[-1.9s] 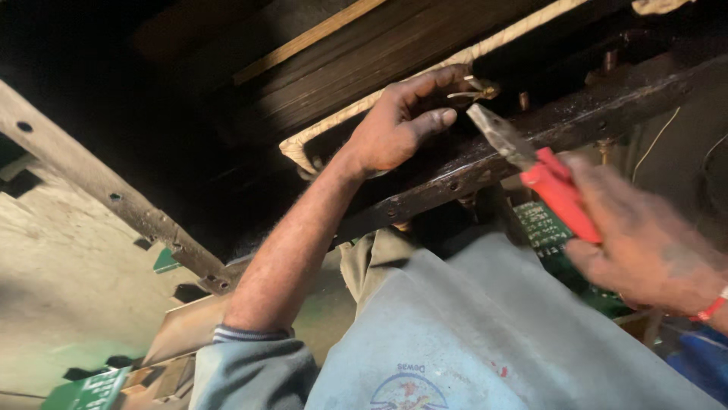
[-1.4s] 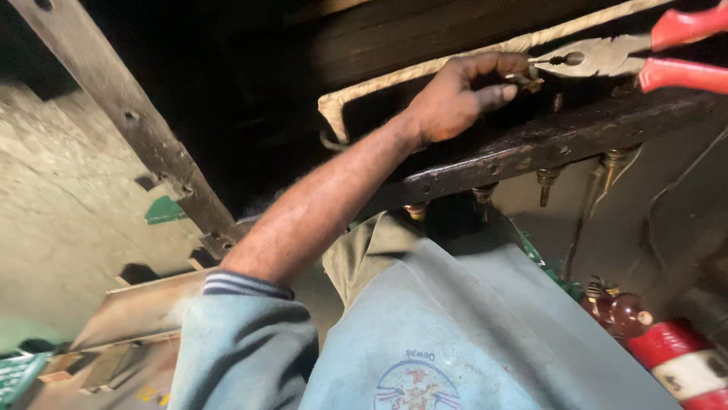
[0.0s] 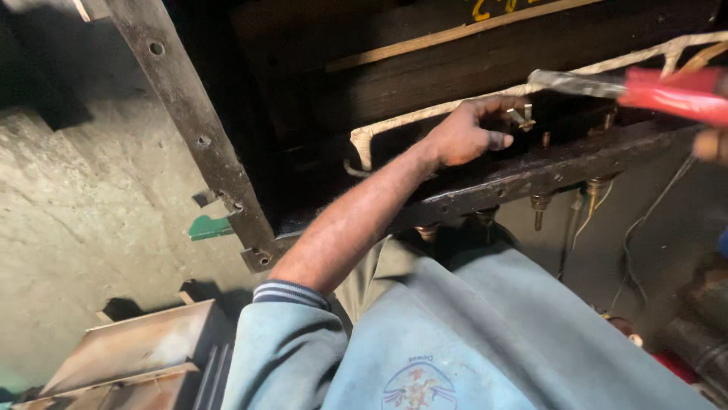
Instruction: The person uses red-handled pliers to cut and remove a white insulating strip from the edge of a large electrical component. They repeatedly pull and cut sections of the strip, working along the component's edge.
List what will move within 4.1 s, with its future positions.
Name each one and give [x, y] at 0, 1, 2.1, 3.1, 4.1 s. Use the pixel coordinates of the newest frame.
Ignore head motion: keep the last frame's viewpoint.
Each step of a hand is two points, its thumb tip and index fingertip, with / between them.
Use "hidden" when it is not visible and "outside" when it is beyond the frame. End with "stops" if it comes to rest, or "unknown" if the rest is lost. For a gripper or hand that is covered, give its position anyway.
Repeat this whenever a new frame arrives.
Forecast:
red-handled pliers: hidden [530, 173] [520, 164] [516, 173] [513, 139]
short taped lead wire with bare ends: [524, 117] [536, 118] [549, 104] [522, 122] [527, 96]
left hand: [508, 144]/[527, 108] [504, 150]/[514, 112] [514, 133]/[521, 96] [521, 173]/[526, 183] [501, 136]/[493, 116]

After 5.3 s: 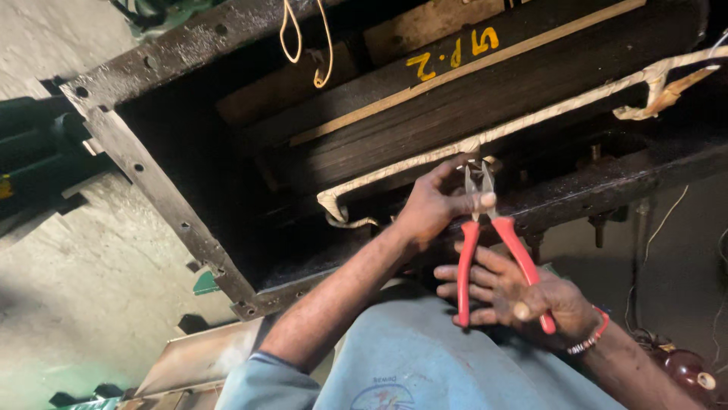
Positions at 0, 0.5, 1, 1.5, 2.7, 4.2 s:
red-handled pliers: [489, 233] [484, 230] [481, 225] [480, 221] [532, 187] [469, 226]
short taped lead wire with bare ends: [491, 164] [487, 168] [490, 161] [483, 160] [486, 137] [472, 176]
left hand: [486, 199]/[478, 160] [479, 188]/[484, 171] [481, 191]/[484, 169] [475, 190]/[478, 168] [498, 152]/[494, 143] [465, 227]/[415, 190]
right hand: [522, 316]/[455, 244] [498, 303]/[452, 239] [497, 305]/[437, 261] [490, 291]/[453, 270] [534, 251]/[530, 246] [484, 282]/[476, 294]

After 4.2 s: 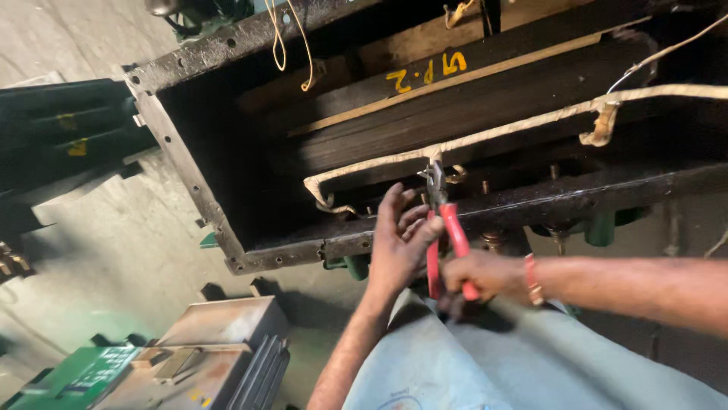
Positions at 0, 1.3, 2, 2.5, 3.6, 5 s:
red-handled pliers: [445, 222] [531, 257] [497, 181] [472, 169] [412, 150] [424, 186]
short taped lead wire with bare ends: [455, 175] [431, 196] [436, 185] [429, 180] [418, 193] [405, 214]
left hand: [437, 220]/[402, 181] [529, 229]/[563, 246] [411, 196]/[409, 190] [414, 193]/[410, 192] [400, 224]/[401, 210] [404, 214]/[404, 206]
right hand: [447, 276]/[440, 287] [534, 333]/[594, 275] [535, 200]/[536, 136] [510, 193]/[521, 112] [414, 163]/[397, 142] [439, 177]/[429, 118]

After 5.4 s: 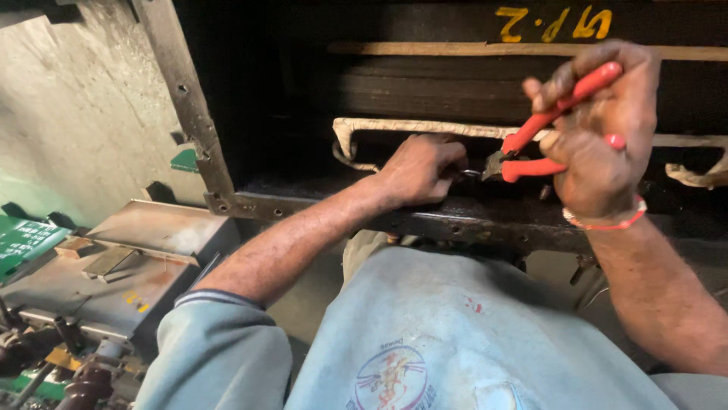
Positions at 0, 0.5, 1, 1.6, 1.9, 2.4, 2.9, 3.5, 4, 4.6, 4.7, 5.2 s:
red-handled pliers: [532, 148] [564, 154] [542, 152] [547, 142] [528, 125] [516, 150] [518, 133] [507, 116] [515, 129] [541, 187] [544, 186] [585, 164]
short taped lead wire with bare ends: [473, 174] [487, 166] [486, 176] [508, 119] [490, 139] [485, 162] [496, 137] [493, 143] [497, 146] [487, 165] [483, 166] [486, 187]
left hand: [451, 179]/[458, 166] [445, 188]/[460, 168] [446, 183]/[455, 172] [472, 159]/[467, 140] [448, 179]/[449, 171] [448, 173]/[446, 173] [455, 173]/[457, 176] [451, 175]/[451, 186] [479, 157]/[477, 161] [461, 158]/[462, 174] [459, 166]/[460, 176] [453, 189]/[450, 195]
right hand: [557, 142]/[589, 73] [607, 196]/[692, 58] [577, 137]/[589, 96] [561, 181]/[596, 171] [545, 151]/[564, 155] [526, 171]/[553, 157] [519, 170]/[556, 161] [508, 163]/[530, 142] [518, 175]/[537, 154] [606, 224]/[599, 226] [605, 225]/[597, 226] [582, 192]/[573, 182]

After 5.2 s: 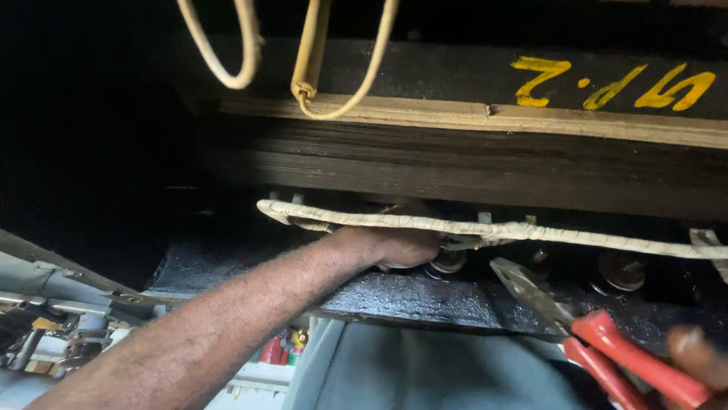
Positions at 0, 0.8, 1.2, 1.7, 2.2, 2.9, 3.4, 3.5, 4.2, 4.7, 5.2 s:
red-handled pliers: [594, 342] [509, 266] [527, 309] [698, 338] [610, 297] [560, 313] [507, 322] [518, 345] outside outside outside
short taped lead wire with bare ends: [472, 244] [465, 241] [464, 245] [484, 241] [521, 267] [496, 261] [522, 296] [528, 303] [567, 355] [566, 336] hidden
left hand: [432, 244]/[429, 242] [446, 240]/[451, 228] [439, 240]/[446, 230] [431, 233]/[435, 206] [438, 340]/[438, 239] [426, 313]/[442, 275] [416, 321]/[434, 277] [416, 334]/[446, 278] [446, 332]/[483, 287] [429, 316]/[487, 253] outside
right hand: [580, 390]/[572, 364] [578, 373]/[583, 329] [573, 366]/[587, 309] [657, 401]/[715, 326] [632, 374]/[714, 256] [548, 346]/[534, 311] [502, 353]/[490, 311] [503, 379]/[486, 331] outside outside outside

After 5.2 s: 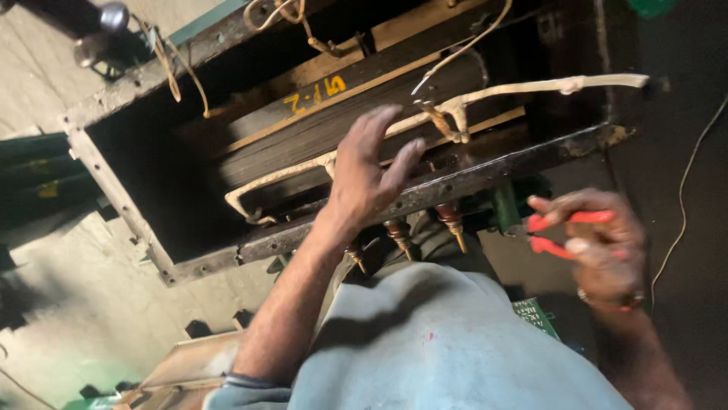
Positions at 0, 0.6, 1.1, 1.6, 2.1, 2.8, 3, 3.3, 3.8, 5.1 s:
red-handled pliers: [552, 233] [521, 260] [536, 257] [555, 228] [569, 206] [527, 155] [510, 137] [506, 128] [496, 123] [530, 136]
brown paper-wrapped lead wire: [441, 123] [455, 119] [433, 154] [428, 175] [427, 166] [439, 170] [438, 173] [439, 162] [439, 157] [446, 151]
left hand: [417, 148]/[397, 111] [438, 102]/[436, 99] [397, 160]/[387, 147] [390, 186]/[372, 175] [395, 171]/[390, 168] [431, 204]/[419, 152] [454, 202]/[443, 147] [457, 198]/[447, 155] [429, 179]/[447, 158] [429, 175]/[441, 147]
right hand: [575, 248]/[567, 211] [529, 267]/[528, 234] [550, 265]/[543, 234] [572, 245]/[563, 209] [628, 230]/[624, 185] [582, 192]/[613, 105] [559, 169]/[585, 81] [553, 150]/[571, 78] [518, 136]/[553, 77] [568, 167]/[607, 64]

